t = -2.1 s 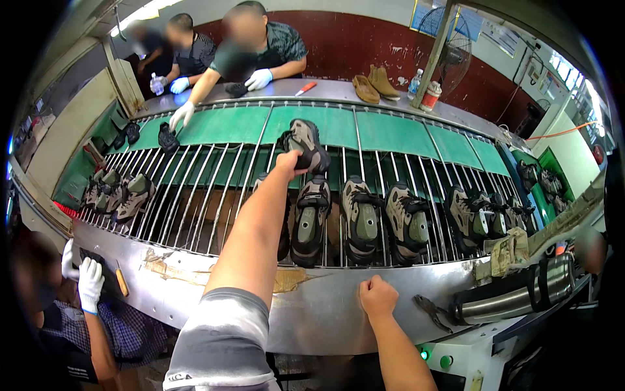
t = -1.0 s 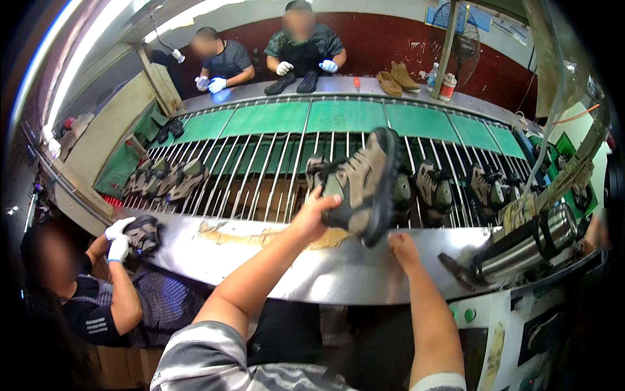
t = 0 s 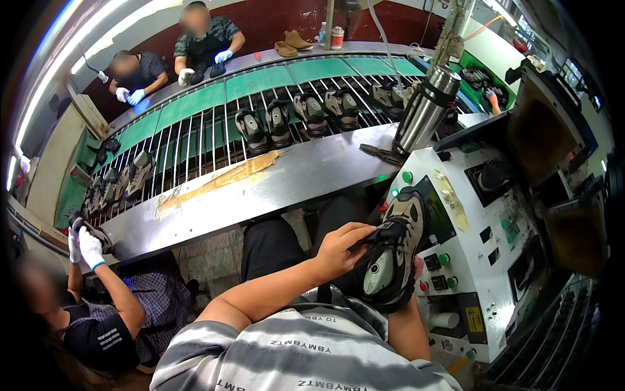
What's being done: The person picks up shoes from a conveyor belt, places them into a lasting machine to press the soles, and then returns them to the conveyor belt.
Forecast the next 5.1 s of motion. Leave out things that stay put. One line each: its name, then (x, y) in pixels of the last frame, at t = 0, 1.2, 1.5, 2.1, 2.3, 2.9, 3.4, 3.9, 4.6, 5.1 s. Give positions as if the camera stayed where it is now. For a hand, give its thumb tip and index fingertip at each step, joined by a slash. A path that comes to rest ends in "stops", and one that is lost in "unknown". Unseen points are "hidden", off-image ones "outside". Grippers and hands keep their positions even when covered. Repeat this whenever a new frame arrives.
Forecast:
tan and black hiking shoe on green last: (395, 249) (414, 289) (470, 311) (543, 271) (531, 273) (535, 269) (535, 269) hidden hidden hidden
tan and black hiking shoe on green last: (493, 176) (493, 176) (493, 176) (493, 176) (493, 176) (493, 176) (493, 176) (495, 187) (511, 199) (343, 161)
left hand: (368, 244)/(374, 229) (400, 266)/(401, 264) (395, 268)/(396, 268) (389, 261)/(393, 264) (390, 261)/(393, 264) (422, 295)/(420, 294) (405, 242)/(406, 243) (278, 192)/(279, 193) (284, 188)/(284, 189) (307, 190)/(307, 172)
right hand: (421, 255)/(394, 237) (429, 307)/(419, 279) (478, 330)/(480, 298) (551, 262)/(564, 265) (540, 262)/(551, 263) (479, 357)/(479, 359) (427, 295)/(427, 298) (494, 156)/(510, 157) (501, 202)/(516, 212) (359, 201)/(354, 180)

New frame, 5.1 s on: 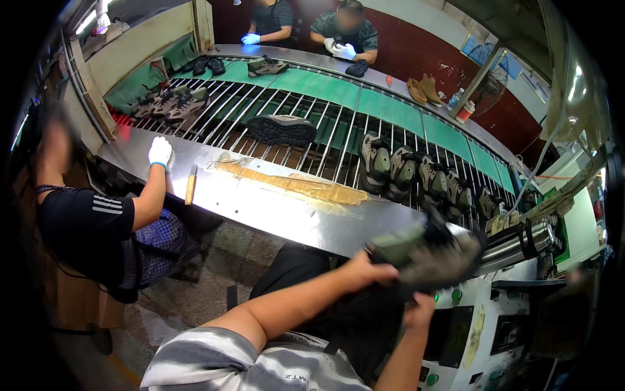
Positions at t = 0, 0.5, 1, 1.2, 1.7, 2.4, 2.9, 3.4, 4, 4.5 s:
tan and black hiking shoe on green last: (428, 256) (318, 190) (335, 151) (339, 143) (347, 150) stops
tan and black hiking shoe on green last: (280, 130) (280, 130) (280, 130) (280, 130) (283, 131) (313, 189) (389, 316) (389, 329) (386, 328) (382, 328)
left hand: (387, 269)/(393, 247) (318, 219)/(297, 197) (343, 170)/(321, 153) (345, 164)/(325, 146) (296, 122)/(271, 142) (277, 195)/(310, 192) (352, 315)/(364, 301) (371, 322)/(372, 316) (373, 321)/(366, 314) (365, 306)/(359, 304)
right hand: (415, 298)/(421, 275) (390, 256)/(390, 250) (392, 236)/(394, 238) (391, 235)/(393, 238) (389, 236)/(391, 239) (381, 235)/(385, 232) (397, 328)/(389, 304) (393, 336)/(382, 309) (384, 335)/(371, 314) (388, 340)/(374, 314)

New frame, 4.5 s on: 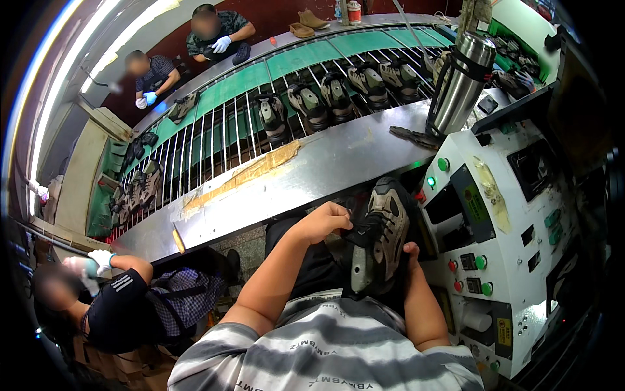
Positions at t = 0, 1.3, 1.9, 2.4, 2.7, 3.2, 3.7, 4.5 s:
tan and black hiking shoe on green last: (381, 238) (550, 190) (541, 171) (535, 158) (535, 161) (537, 156) (538, 153) (539, 158)
left hand: (351, 226)/(343, 228) (429, 225)/(427, 231) (432, 222)/(426, 221) (424, 218)/(419, 217) (421, 218)/(416, 219) (418, 209)/(419, 211) (420, 209)/(424, 204) (423, 210)/(429, 208)
right hand: (405, 246)/(378, 230) (567, 185)/(566, 182) (548, 149)/(557, 163) (529, 152)/(544, 155) (526, 156)/(544, 154) (525, 164)/(537, 153) (528, 184)/(540, 170) (529, 153)/(548, 158)

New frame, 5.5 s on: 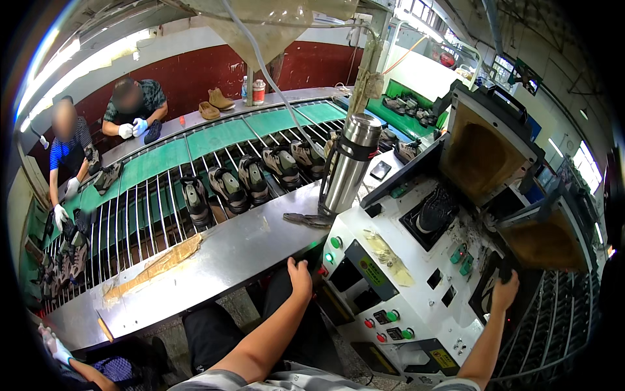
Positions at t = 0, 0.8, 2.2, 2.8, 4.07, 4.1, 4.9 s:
tan and black hiking shoe on green last: (497, 285) (503, 296) (172, 266) (192, 246) (179, 210) (180, 210) (180, 205)
left hand: (307, 263)/(296, 259) (274, 266)/(278, 267) (179, 284)/(161, 275) (208, 264)/(185, 257) (182, 211)/(171, 199) (182, 210)/(170, 199) (176, 232)/(172, 232)
right hand: (502, 282)/(514, 271) (508, 279)/(513, 279) (231, 309)/(223, 302) (241, 295)/(243, 299) (234, 302)/(233, 304) stops

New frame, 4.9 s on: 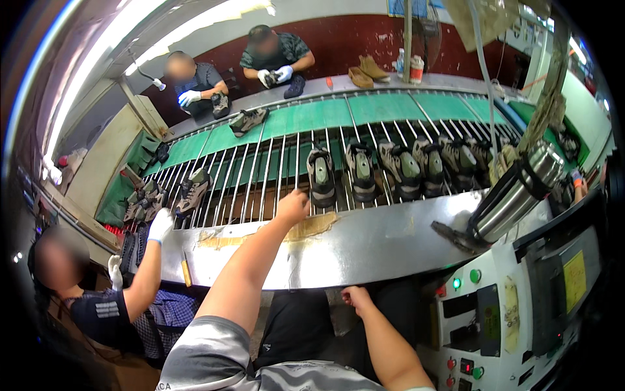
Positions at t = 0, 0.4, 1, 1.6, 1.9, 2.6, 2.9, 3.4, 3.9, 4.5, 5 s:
tan and black hiking shoe on green last: hidden hidden hidden hidden hidden (552, 299) (557, 294) (564, 287) (562, 321) (255, 252) (233, 266)
left hand: (308, 202)/(304, 200) (261, 231)/(260, 231) (262, 236)/(260, 235) (258, 236)/(256, 235) (257, 237)/(256, 236) (254, 238)/(254, 235) (251, 239)/(251, 238) (251, 238)/(250, 239) (247, 253)/(246, 253) (221, 277)/(251, 248) (225, 281)/(218, 265)
right hand: (343, 290)/(343, 293) (359, 284)/(359, 287) (367, 285)/(368, 286) (364, 286)/(364, 289) (363, 286)/(363, 289) (426, 296)/(426, 293) (554, 269)/(564, 263) (567, 273)/(582, 280) (538, 320)/(555, 337) (292, 308)/(298, 275) (493, 289)/(489, 276)

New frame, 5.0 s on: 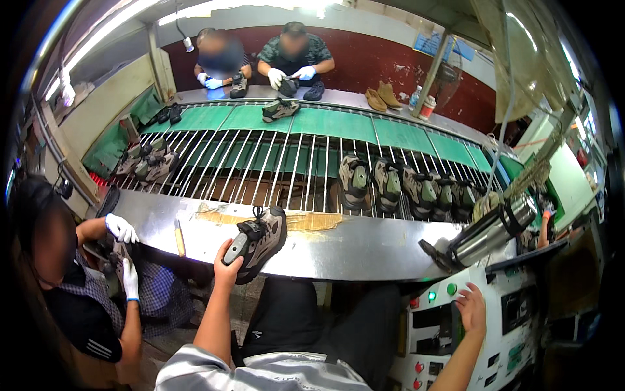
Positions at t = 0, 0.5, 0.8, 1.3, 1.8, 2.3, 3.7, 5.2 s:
tan and black hiking shoe on green last: (256, 243) (284, 210) (301, 179) (303, 171) hidden hidden hidden hidden
tan and black hiking shoe on green last: (288, 86) (288, 86) (288, 86) (288, 86) (288, 86) (288, 86) (227, 216) (302, 304)
left hand: (239, 258)/(231, 240) (275, 219)/(267, 207) (296, 183)/(285, 178) (306, 185)/(291, 176) (306, 243)/(305, 235) (241, 201)/(243, 200) (249, 263)/(246, 272) (302, 308)/(305, 302)
right hand: (471, 291)/(467, 283) (477, 290)/(479, 288) (476, 292)/(476, 291) (478, 292)/(478, 294) (366, 238)/(365, 235) (303, 220)/(307, 220) (299, 234)/(300, 231) (311, 301)/(297, 297)

